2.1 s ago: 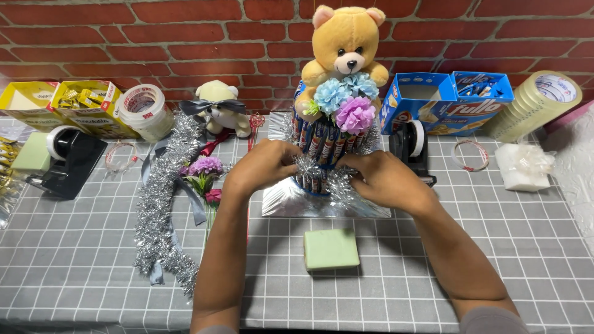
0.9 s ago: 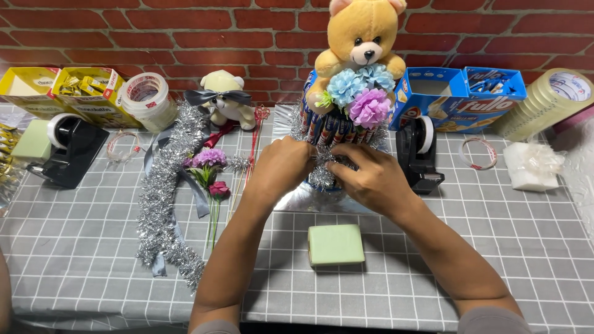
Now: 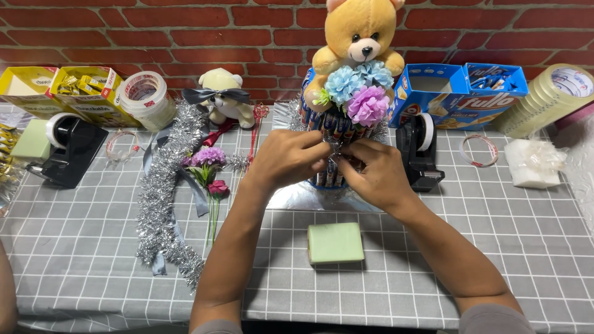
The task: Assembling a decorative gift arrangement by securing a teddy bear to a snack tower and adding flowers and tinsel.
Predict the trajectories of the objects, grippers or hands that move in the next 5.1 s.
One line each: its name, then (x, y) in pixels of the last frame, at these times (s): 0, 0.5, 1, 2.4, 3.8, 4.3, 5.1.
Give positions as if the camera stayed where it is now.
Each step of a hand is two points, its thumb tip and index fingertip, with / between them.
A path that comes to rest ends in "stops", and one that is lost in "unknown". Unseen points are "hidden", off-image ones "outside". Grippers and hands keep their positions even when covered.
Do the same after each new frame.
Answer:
silver tinsel garland: (332, 152) (332, 157) (340, 158) (339, 158) (337, 162) (342, 159) (337, 162)
left hand: (328, 151)/(321, 154) (331, 154)/(322, 150) (325, 156)/(316, 154) (328, 157)/(326, 151) (323, 159)/(323, 154) (320, 159)/(323, 151) (304, 151)/(297, 163)
right hand: (336, 153)/(341, 156) (342, 157)/(337, 149) (365, 174)/(355, 152) (355, 147)/(354, 155) (359, 158)/(342, 154) (366, 156)/(363, 152) (380, 118)/(376, 111)

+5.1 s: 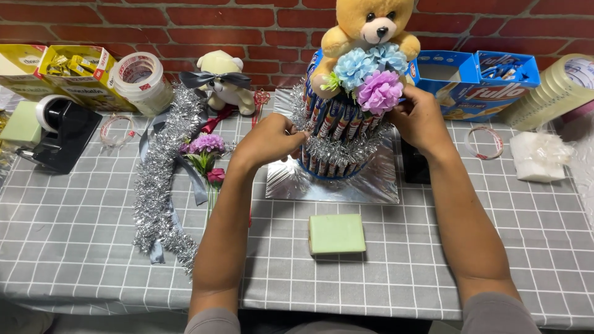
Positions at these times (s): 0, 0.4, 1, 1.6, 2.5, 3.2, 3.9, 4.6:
left hand: (306, 140)/(299, 152) (301, 135)/(298, 149) (291, 98)/(284, 115) (296, 119)/(290, 133) (297, 119)/(290, 127) (300, 100)/(297, 82) (334, 162)/(336, 150) (307, 136)/(306, 137)
right hand: (386, 107)/(382, 100) (384, 112)/(385, 112) (398, 124)/(393, 116) (385, 110)/(383, 110) (384, 109)/(382, 106) (407, 75)/(380, 98) (357, 161)/(355, 153) (404, 113)/(397, 107)

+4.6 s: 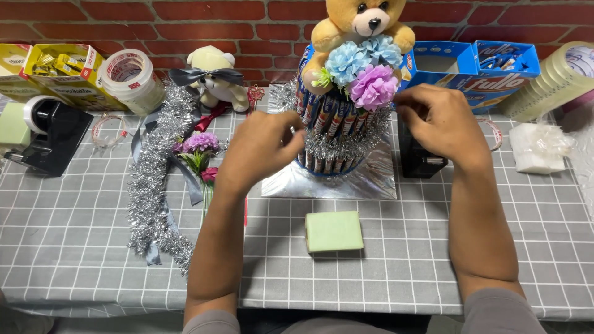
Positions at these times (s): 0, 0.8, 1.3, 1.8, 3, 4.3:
silver tinsel garland: (149, 180) (149, 180) (149, 180) (149, 180) (137, 123) (339, 190)
left hand: (301, 133)/(301, 135) (318, 151)/(321, 142) (321, 151)/(317, 148) (275, 131)/(271, 127) (108, 80)/(85, 55) (337, 198)/(344, 180)
right hand: (400, 108)/(393, 101) (369, 147)/(363, 135) (359, 152)/(354, 139) (358, 154)/(352, 144) (368, 154)/(362, 135) (375, 197)/(367, 181)

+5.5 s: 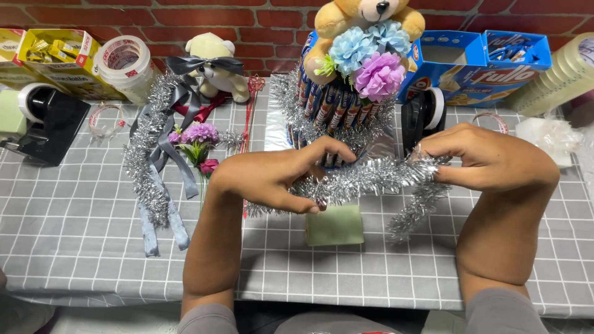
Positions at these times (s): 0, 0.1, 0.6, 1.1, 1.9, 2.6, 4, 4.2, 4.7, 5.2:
silver tinsel garland: (357, 180) (358, 188) (357, 182) (346, 203) (361, 50) outside (280, 115) (281, 129) (285, 145) (288, 156)
left hand: (319, 209)/(350, 161) (302, 210)/(325, 199) (238, 204)/(263, 191) (249, 183)/(267, 180) (213, 115)/(211, 80) outside (282, 122)/(284, 115) (279, 137)/(278, 124) (282, 151)/(286, 145) (287, 159)/(291, 153)
right hand: (428, 171)/(423, 179) (439, 178)/(415, 169) (502, 179)/(502, 182) (473, 170)/(463, 178) (508, 113)/(525, 75) outside (385, 123)/(388, 113) (388, 135)/(393, 126) (375, 161)/(381, 160) (371, 174)/(360, 161)

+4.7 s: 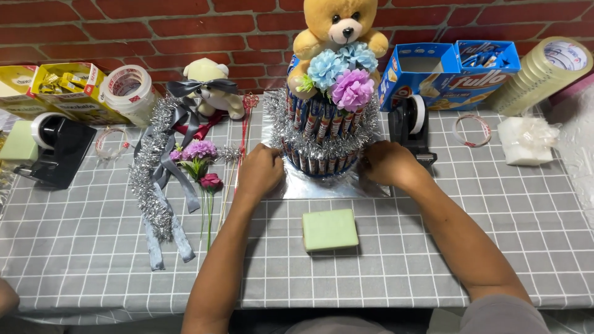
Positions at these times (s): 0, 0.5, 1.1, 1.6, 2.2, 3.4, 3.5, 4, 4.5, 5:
silver tinsel garland: (280, 156) (283, 166) (278, 162) (280, 163) (269, 149) (260, 146) stops
silver tinsel garland: (144, 169) (144, 169) (144, 169) (144, 169) (144, 169) (168, 119) (198, 138) (323, 203) (306, 181) (307, 182)
left hand: (277, 161)/(281, 155) (282, 169)/(286, 163) (277, 169)/(281, 166) (280, 168)/(285, 162) (264, 155)/(265, 147) (157, 135)/(161, 135) (184, 146)/(188, 143) (310, 205)/(312, 204) (233, 164)/(241, 155) (254, 143)/(272, 127)
right hand: (366, 166)/(372, 165) (362, 178)/(352, 167) (371, 175)/(364, 173) (365, 177)/(360, 170) (365, 185)/(366, 186) (352, 202)/(350, 198) (352, 208)/(352, 205) (343, 210)/(336, 202) (363, 199)/(366, 204) (352, 196)/(350, 195)

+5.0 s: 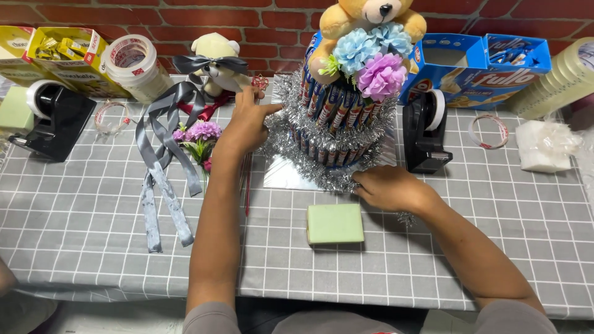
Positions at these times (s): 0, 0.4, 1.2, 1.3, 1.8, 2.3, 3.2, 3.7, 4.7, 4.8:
silver tinsel garland: (316, 173) (322, 177) (329, 175) (329, 175) (329, 174) (329, 176) (328, 175) (335, 187) (312, 176) (312, 175)
left hand: (262, 128)/(282, 112) (282, 133)/(277, 126) (274, 133)/(276, 129) (275, 134)/(276, 128) (279, 124)/(278, 106) (286, 131)/(282, 105) (284, 111)/(276, 110) (310, 160)/(312, 165) (374, 168)/(374, 161) (370, 166)/(371, 158)
right hand: (360, 190)/(358, 188) (360, 191)/(356, 186) (380, 173)/(378, 167) (379, 173)/(376, 170) (376, 178)/(373, 179) (375, 175)/(374, 177) (377, 176)/(377, 179) (395, 154)/(385, 148) (389, 160)/(390, 161) (390, 168)/(395, 168)

